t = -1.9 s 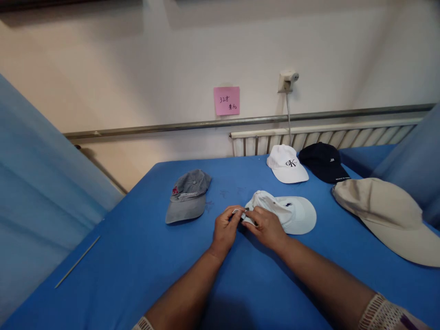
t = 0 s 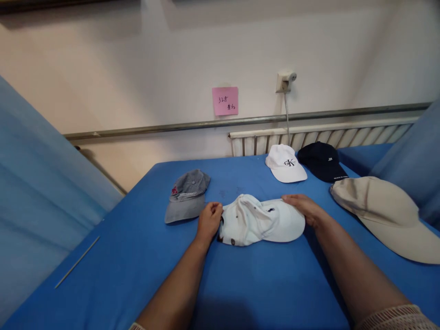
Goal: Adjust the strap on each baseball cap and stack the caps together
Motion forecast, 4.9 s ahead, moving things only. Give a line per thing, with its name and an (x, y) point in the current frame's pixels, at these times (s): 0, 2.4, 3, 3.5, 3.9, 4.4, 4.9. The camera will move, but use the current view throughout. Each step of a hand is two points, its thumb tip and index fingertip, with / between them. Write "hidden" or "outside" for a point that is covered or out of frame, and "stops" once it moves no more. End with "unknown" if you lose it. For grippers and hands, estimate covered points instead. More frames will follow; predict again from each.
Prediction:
light blue baseball cap: (260, 220) hidden (188, 194) stops
white CK baseball cap: (285, 163) (285, 163) (258, 182) (264, 193) (267, 195) stops
right hand: (282, 197)/(281, 200) (288, 183)/(294, 177) (292, 184)/(290, 183) (256, 220)/(247, 210) (258, 219)/(247, 208) (257, 220)/(248, 209) (258, 219)/(250, 213)

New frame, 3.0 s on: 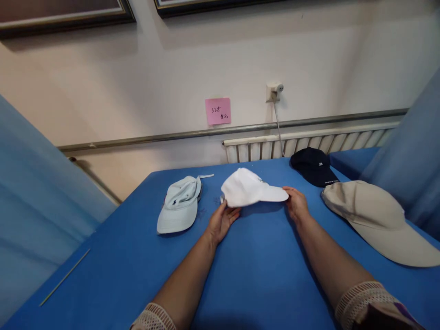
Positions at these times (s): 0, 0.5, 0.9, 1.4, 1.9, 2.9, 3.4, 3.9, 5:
white CK baseball cap: (250, 189) (256, 200) (259, 202) (260, 202) (261, 202) (261, 202) (257, 203) (253, 205) (223, 182)
left hand: (230, 202)/(232, 203) (234, 210)/(232, 206) (234, 217)/(233, 208) (243, 230)/(246, 223) (238, 217)/(237, 217) (238, 224)/(239, 214) (215, 216)/(219, 208) (234, 217)/(230, 206) (215, 202)/(213, 198)
right hand: (284, 191)/(282, 189) (247, 228)/(238, 218) (250, 227)/(240, 216) (250, 228)/(240, 217) (251, 227)/(243, 221) (241, 228)/(239, 223) (243, 229)/(241, 222) (282, 193)/(280, 197) (241, 224)/(240, 223)

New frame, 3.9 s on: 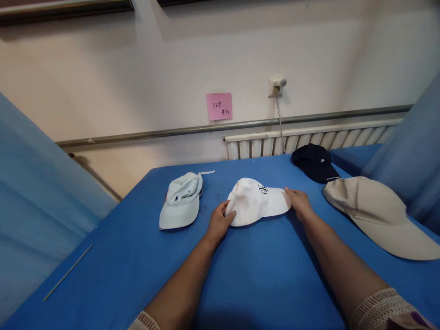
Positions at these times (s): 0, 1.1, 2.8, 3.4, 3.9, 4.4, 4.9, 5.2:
white CK baseball cap: (254, 201) (226, 178) (180, 197) stops
beige baseball cap: (375, 213) (375, 213) (373, 207) (268, 199) stops
left hand: (236, 212)/(232, 201) (217, 198)/(215, 193) (252, 229)/(256, 227) (237, 205)/(240, 203) (239, 207)/(237, 205) (246, 222)/(249, 216) (245, 224)/(244, 225) (246, 221)/(243, 223)
right hand: (284, 189)/(282, 193) (244, 219)/(243, 218) (413, 241)/outside (302, 194)/(304, 188) (242, 225)/(237, 214) (249, 226)/(241, 210) (244, 227)/(241, 219) (246, 225)/(241, 216)

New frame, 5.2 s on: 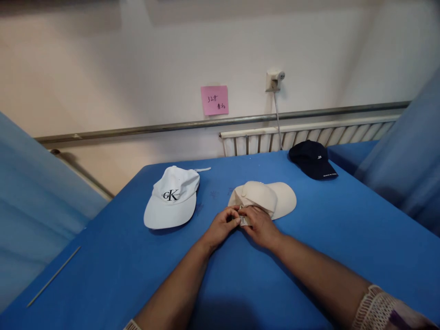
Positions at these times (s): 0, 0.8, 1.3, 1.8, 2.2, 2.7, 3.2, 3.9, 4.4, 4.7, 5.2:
beige baseball cap: (264, 199) (263, 199) (264, 199) (265, 198) (257, 205) (255, 204) (257, 177) (182, 160) (171, 191) stops
navy baseball cap: (312, 159) (312, 159) (312, 159) (312, 159) (312, 159) (312, 159) (312, 159) (312, 159) (312, 159) (312, 159) (289, 158)
left hand: (243, 221)/(239, 223) (238, 214)/(237, 219) (234, 211)/(235, 208) (242, 219)/(242, 220) (210, 212)/(217, 211) (229, 211)/(223, 199) (222, 204)/(227, 201) (173, 196)/(170, 192) unknown
right hand: (242, 224)/(237, 215) (238, 229)/(235, 218) (243, 218)/(241, 210) (244, 222)/(242, 217) (263, 211)/(261, 198) (280, 192)/(276, 195) (270, 201)/(270, 190) (249, 224)/(246, 222) (285, 195)/(289, 191) (313, 177)/(322, 172) (307, 175)/(309, 172)

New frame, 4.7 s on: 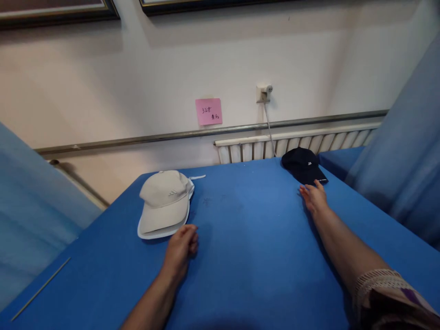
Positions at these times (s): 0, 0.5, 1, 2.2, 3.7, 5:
navy baseball cap: (303, 165) (280, 166) (249, 187) (251, 202) (255, 203) (254, 205)
left hand: (199, 228)/(196, 233) (237, 211)/(235, 210) (218, 211)/(221, 206) (228, 214)/(226, 213) (238, 222)/(241, 219) (236, 222)/(234, 221)
right hand: (304, 184)/(313, 179) (298, 182)/(300, 179) (280, 195)/(280, 191) (238, 225)/(235, 216) (247, 217)/(246, 214) (240, 232)/(236, 222)

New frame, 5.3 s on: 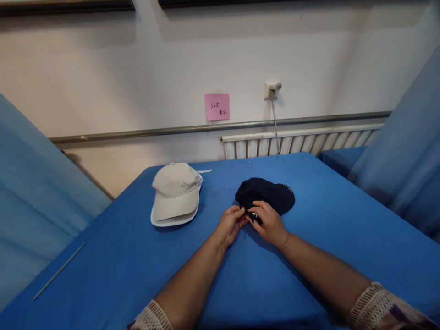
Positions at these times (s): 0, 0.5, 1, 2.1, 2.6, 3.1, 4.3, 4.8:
navy baseball cap: (265, 194) (256, 205) (256, 206) (246, 183) (177, 176) (171, 188) (179, 181) (179, 181)
left hand: (245, 209)/(241, 211) (222, 198)/(223, 201) (234, 205)/(231, 199) (238, 202)/(235, 203) (167, 195)/(164, 193) (154, 212)/(151, 211) (216, 162)/(226, 185) (217, 167)/(224, 185)
right hand: (252, 218)/(247, 213) (275, 195)/(277, 186) (282, 194)/(280, 197) (261, 205)/(262, 205) (258, 211)/(257, 209) (257, 211)/(256, 209) (300, 154)/(285, 176) (280, 158)/(274, 177)

